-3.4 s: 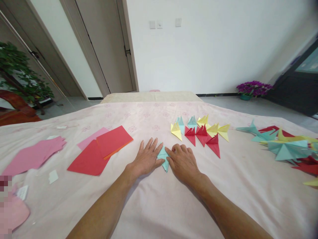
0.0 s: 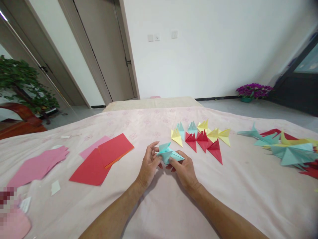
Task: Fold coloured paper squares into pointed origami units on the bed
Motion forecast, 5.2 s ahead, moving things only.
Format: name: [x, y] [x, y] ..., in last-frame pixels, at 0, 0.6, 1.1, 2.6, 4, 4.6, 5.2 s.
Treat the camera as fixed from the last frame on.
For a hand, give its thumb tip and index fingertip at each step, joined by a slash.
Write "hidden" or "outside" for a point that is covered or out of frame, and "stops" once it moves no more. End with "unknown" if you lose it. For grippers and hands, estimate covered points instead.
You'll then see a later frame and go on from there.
light blue folded paper: [167, 153] [164, 152] [159, 156] [167, 158] [166, 151] stops
left hand: [164, 155]/[159, 143] [158, 150]/[158, 153] [162, 156]/[162, 156] [165, 156]/[164, 160] [164, 155]/[162, 157] [166, 155]/[165, 157] [167, 157]/[166, 155]
right hand: [169, 158]/[170, 160] [168, 157]/[167, 161] [171, 165]/[162, 158] [170, 164]/[169, 160] [169, 158]/[169, 153] [171, 154]/[168, 148] [170, 154]/[172, 151]

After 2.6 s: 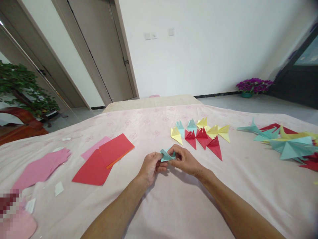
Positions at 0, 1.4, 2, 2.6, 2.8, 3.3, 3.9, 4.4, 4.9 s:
light blue folded paper: [167, 156] [166, 150] [165, 149] [164, 150] [162, 149] [163, 155] [165, 152] [163, 159] [161, 162]
left hand: [165, 155]/[164, 158] [163, 153]/[162, 156] [166, 154]/[165, 155] [167, 155]/[166, 153] [166, 155]/[163, 151] [168, 159]/[162, 159] [162, 156]/[160, 154] [163, 152]/[163, 150] [163, 151]/[164, 155]
right hand: [170, 162]/[169, 159] [169, 156]/[169, 151] [170, 152]/[168, 146] [170, 152]/[171, 149] [170, 153]/[166, 151] [173, 158]/[167, 156] [171, 156]/[168, 156] [169, 159]/[166, 159] [169, 161]/[163, 161]

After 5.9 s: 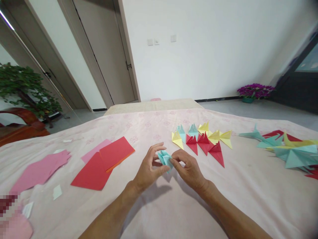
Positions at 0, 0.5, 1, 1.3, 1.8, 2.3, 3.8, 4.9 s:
light blue folded paper: [165, 159] [165, 164] [167, 166] [166, 166] [167, 164] [168, 163] [170, 157] [164, 170]
left hand: [170, 167]/[166, 150] [164, 157]/[165, 161] [165, 160]/[161, 166] [163, 159]/[160, 164] [163, 160]/[160, 165] [163, 159]/[160, 164] [172, 163]/[169, 159] [158, 166]/[165, 163]
right hand: [172, 159]/[174, 165] [170, 162]/[171, 167] [171, 164]/[172, 169] [170, 163]/[172, 168] [168, 162]/[168, 160] [169, 160]/[172, 163] [173, 153]/[174, 158] [170, 168]/[163, 166]

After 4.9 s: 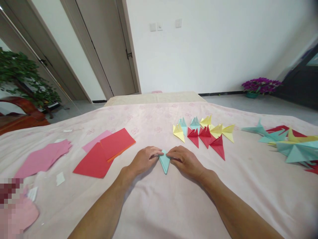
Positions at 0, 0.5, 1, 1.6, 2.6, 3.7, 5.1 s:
light blue folded paper: [165, 161] [164, 161] [163, 161] [164, 160] [165, 161] [165, 143] [167, 147]
left hand: [159, 157]/[166, 154] [162, 160]/[164, 155] [161, 161]/[164, 155] [163, 164]/[164, 155] [163, 158]/[164, 149] [162, 147]/[160, 150] [163, 150]/[160, 151]
right hand: [171, 160]/[165, 157] [169, 159]/[165, 157] [168, 159]/[164, 156] [169, 158]/[165, 157] [171, 154]/[168, 155] [169, 151]/[171, 147] [173, 152]/[175, 147]

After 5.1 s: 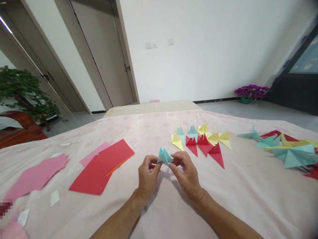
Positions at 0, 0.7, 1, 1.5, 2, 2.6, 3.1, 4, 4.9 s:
light blue folded paper: [164, 157] [170, 158] [169, 160] [169, 161] [170, 162] [164, 161] [163, 164] [166, 173] [166, 176]
left hand: [161, 161]/[158, 162] [161, 164]/[164, 162] [165, 164]/[163, 156] [164, 163]/[162, 160] [165, 164]/[162, 165] [165, 164]/[161, 166] [167, 164]/[165, 167] [163, 166]/[165, 165] [164, 173]/[163, 171]
right hand: [171, 163]/[172, 157] [172, 160]/[172, 163] [172, 160]/[171, 163] [172, 160]/[171, 163] [173, 160]/[171, 162] [168, 167]/[166, 162] [168, 166]/[167, 166] [172, 166]/[165, 171] [169, 167]/[167, 169]

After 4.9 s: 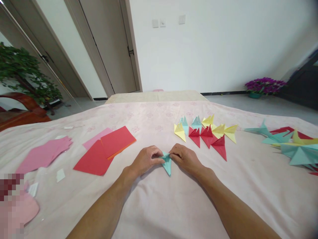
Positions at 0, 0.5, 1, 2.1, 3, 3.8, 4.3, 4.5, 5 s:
light blue folded paper: [167, 163] [165, 159] stops
left hand: [165, 161]/[164, 159] [161, 156]/[159, 154] [160, 153]/[158, 154] [162, 157]/[165, 151] [162, 158]/[165, 155] stops
right hand: [171, 155]/[169, 158] [170, 154]/[171, 153] [170, 153]/[170, 152] [168, 153]/[165, 153] [167, 149]/[165, 150] stops

